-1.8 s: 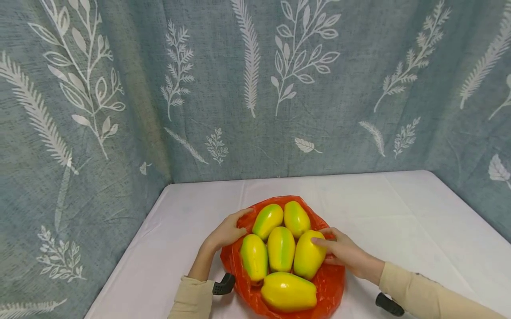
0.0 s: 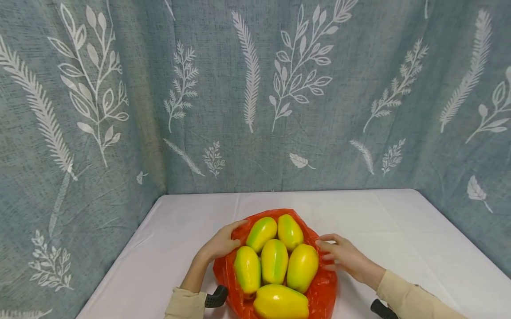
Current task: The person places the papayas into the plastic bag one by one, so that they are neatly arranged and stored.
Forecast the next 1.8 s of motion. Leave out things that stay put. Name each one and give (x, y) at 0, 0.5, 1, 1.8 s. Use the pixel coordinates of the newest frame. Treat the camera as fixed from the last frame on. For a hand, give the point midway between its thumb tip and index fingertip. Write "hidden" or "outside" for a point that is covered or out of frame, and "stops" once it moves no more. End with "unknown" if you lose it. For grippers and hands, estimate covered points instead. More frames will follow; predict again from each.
right hand: (306, 238) (312, 238) (317, 237) unknown

